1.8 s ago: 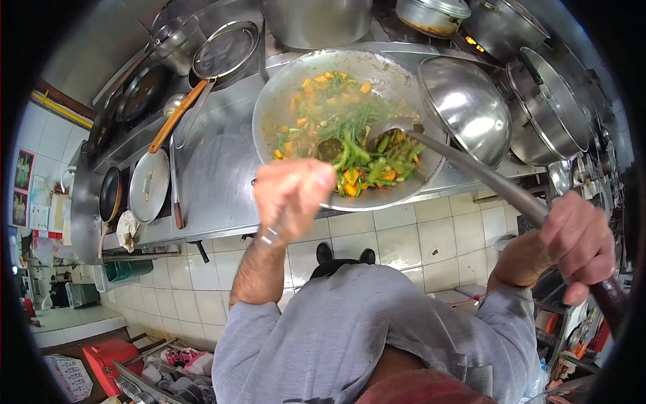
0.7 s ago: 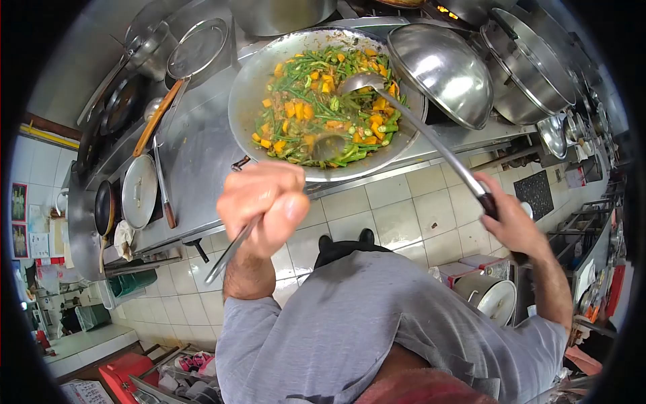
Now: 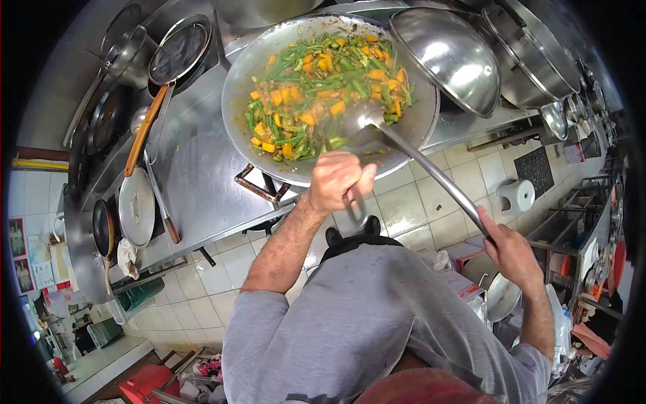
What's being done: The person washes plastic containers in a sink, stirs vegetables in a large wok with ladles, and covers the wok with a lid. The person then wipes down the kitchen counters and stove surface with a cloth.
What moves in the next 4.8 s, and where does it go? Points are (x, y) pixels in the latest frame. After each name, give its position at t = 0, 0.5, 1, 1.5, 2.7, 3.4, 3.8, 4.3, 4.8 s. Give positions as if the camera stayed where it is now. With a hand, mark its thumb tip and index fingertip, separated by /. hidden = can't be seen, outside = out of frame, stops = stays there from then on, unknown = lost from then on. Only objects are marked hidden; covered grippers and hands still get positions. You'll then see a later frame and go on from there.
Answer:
large steel ladle with dark wooden handle: (424, 162) (437, 174) (425, 80) (394, 98) hidden hidden (405, 97) (402, 104) (481, 154)
long steel serving spoon: (345, 177) (306, 121) (267, 205) (253, 196) (266, 200) (258, 199) (320, 221) (386, 188) (231, 216)
left hand: (370, 169)/(342, 185) (306, 81)/(303, 117) (268, 191)/(271, 206) (237, 186)/(249, 205) (242, 199)/(261, 218) (243, 184)/(265, 199) (357, 200)/(325, 220) (409, 173)/(393, 186) (221, 176)/(242, 204)
right hand: (489, 246)/(482, 210) (477, 245)/(477, 212) (455, 194)/(461, 152) (429, 226)/(430, 200) unknown

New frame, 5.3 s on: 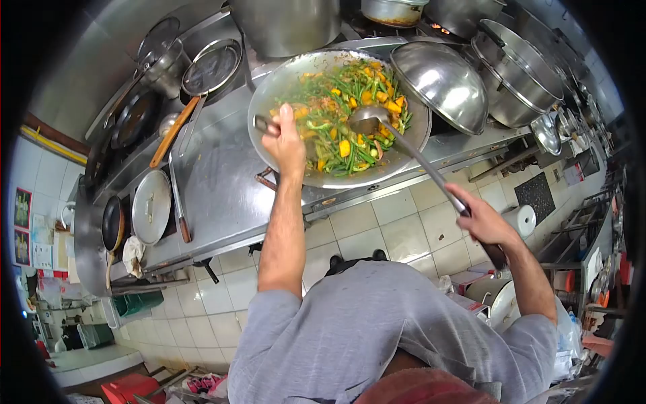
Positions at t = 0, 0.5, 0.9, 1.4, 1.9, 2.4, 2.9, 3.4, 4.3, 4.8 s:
large steel ladle with dark wooden handle: (424, 164) (411, 109) (408, 21) (384, 33) (393, 51) (357, 59) (385, 53) (410, 53) (420, 152) (489, 131)
long steel serving spoon: (286, 134) (230, 136) (231, 105) (261, 101) (267, 84) (255, 82) (269, 94) (280, 74) (359, 159) (310, 134)
left hand: (283, 108)/(289, 131) (221, 103)/(234, 130) (225, 74)/(236, 99) (241, 77)/(256, 89) (258, 59)/(268, 76) (254, 61)/(259, 79) (253, 84)/(269, 89) (286, 46)/(290, 68) (378, 143)/(365, 159) (300, 98)/(302, 130)
right hand: (465, 225)/(450, 189) (451, 120)/(458, 95) outside (419, 3)/(426, 7) (458, 49)/(457, 49) (325, 58)/(340, 56) (442, 14)/(444, 25) (540, 81)/(524, 74) (449, 234)/(470, 228) (586, 202)/(584, 188)

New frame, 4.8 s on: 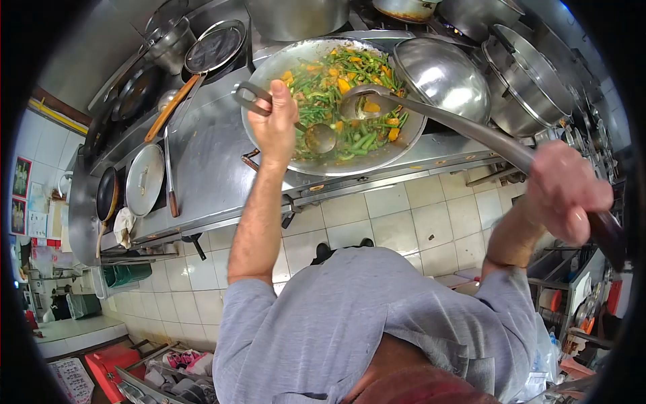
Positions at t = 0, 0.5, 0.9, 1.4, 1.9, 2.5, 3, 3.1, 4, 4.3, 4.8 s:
large steel ladle with dark wooden handle: (469, 129) (389, 157) (426, 131) (335, 41) (405, 42) (417, 57) (452, 127) (427, 128) (370, 39) (363, 38) (374, 28)
long steel serving spoon: (286, 119) (344, 153) (289, 136) (259, 104) (265, 80) (277, 59) (289, 142) (312, 148) (244, 134) (257, 119) (249, 79)
left hand: (277, 83)/(280, 114) (366, 144)/(350, 158) (297, 111)/(298, 138) (253, 79)/(258, 99) (249, 62)/(261, 71) (279, 31)/(278, 54) (313, 118)/(299, 144) (330, 131)/(314, 153) (235, 105)/(250, 121) (243, 94)/(260, 105) (247, 56)/(256, 75)
right hand: (575, 223)/(576, 208) (405, 239)/(429, 239) (509, 159)/(521, 149) (324, 78)/(338, 77) (457, 27)/(462, 33) (529, 128)/(529, 115) (576, 224)/(578, 200) (514, 215)/(528, 198) (372, 67)/(390, 63) (393, 29)/(402, 32) (440, 62)/(442, 57)

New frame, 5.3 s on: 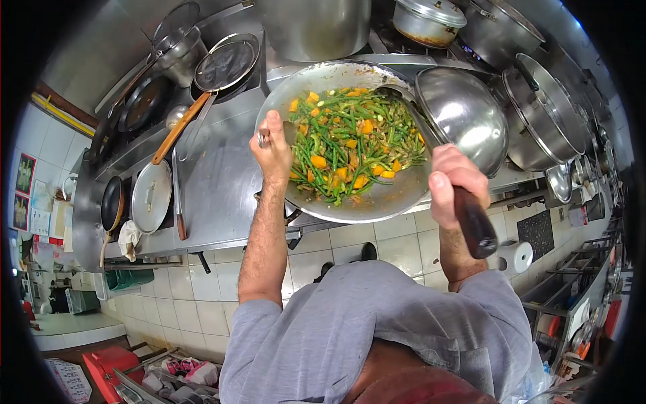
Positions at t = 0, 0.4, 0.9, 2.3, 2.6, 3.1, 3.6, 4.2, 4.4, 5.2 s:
large steel ladle with dark wooden handle: (429, 136) (409, 91) (396, 119) (427, 145) (474, 168) (453, 213) (424, 234) (430, 223) (427, 228) (444, 235)
long steel serving spoon: (274, 135) (264, 131) (238, 146) (364, 194) (338, 211) (289, 206) (290, 232) (333, 247) (334, 252) (365, 201)
left hand: (273, 112)/(279, 133) (268, 98)/(269, 120) (232, 112)/(244, 141) (382, 170)/(363, 189) (369, 191)/(347, 211) (308, 192)/(297, 203) (280, 237)/(282, 222) (337, 279)/(342, 264) (327, 279)/(334, 258) (355, 234)/(351, 220)
right hand: (430, 175)/(447, 176) (419, 109)/(434, 108) (455, 174)/(463, 164) (468, 183)/(477, 175) (568, 277)/(570, 271) (473, 313)/(489, 267) (428, 318)/(441, 290) (437, 290)/(443, 268) (434, 292)/(439, 270) (451, 304)/(446, 283)

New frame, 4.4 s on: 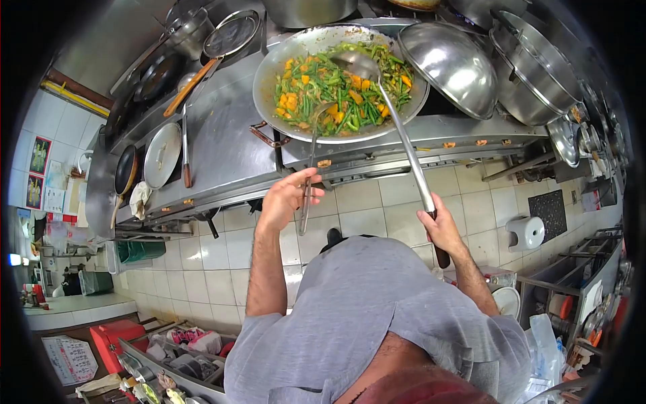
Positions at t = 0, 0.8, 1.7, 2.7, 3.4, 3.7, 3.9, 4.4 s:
large steel ladle with dark wooden handle: (407, 144) (416, 138) (419, 130) (383, 115) (352, 124) (304, 121) (259, 153) (247, 130)
long steel serving spoon: (312, 160) (342, 119) (346, 139) (268, 129) (240, 109) (228, 125) (210, 158) (216, 146)
left hand: (304, 186)/(313, 168) (334, 149)/(331, 138) (355, 155)/(351, 153) (239, 153)/(238, 151) (221, 139)/(223, 135) (219, 154)/(223, 152) (210, 176)/(213, 176) (225, 169)/(215, 157)
right hand: (421, 213)/(427, 193) (436, 213)/(429, 194) (435, 209)/(431, 187) (381, 200)/(396, 174) (339, 218)/(360, 192) (312, 218)/(326, 184) (278, 211)/(278, 179) (253, 171)/(255, 159)

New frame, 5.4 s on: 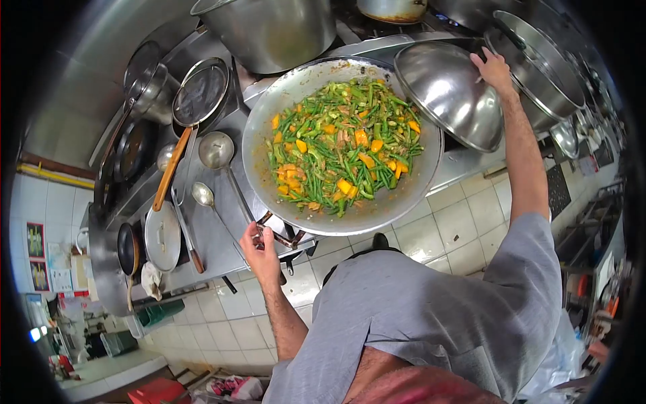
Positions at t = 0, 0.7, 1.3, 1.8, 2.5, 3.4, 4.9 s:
domed steel wok lid: (449, 95) (432, 88) (334, 138) (326, 149) (333, 140) (342, 141) (328, 150)
left hand: (268, 229)/(255, 224) (275, 233)/(254, 225) (264, 255)/(252, 244) (275, 253)/(262, 239) (285, 248)/(270, 234) (282, 242)/(268, 227) (281, 241)/(272, 226)
right hand: (475, 56)/(485, 46) (456, 35)/(458, 32) (313, 94)/(306, 81) (310, 105)/(307, 98) (314, 97)/(312, 90) (315, 105)/(316, 96) (309, 103)/(312, 96)

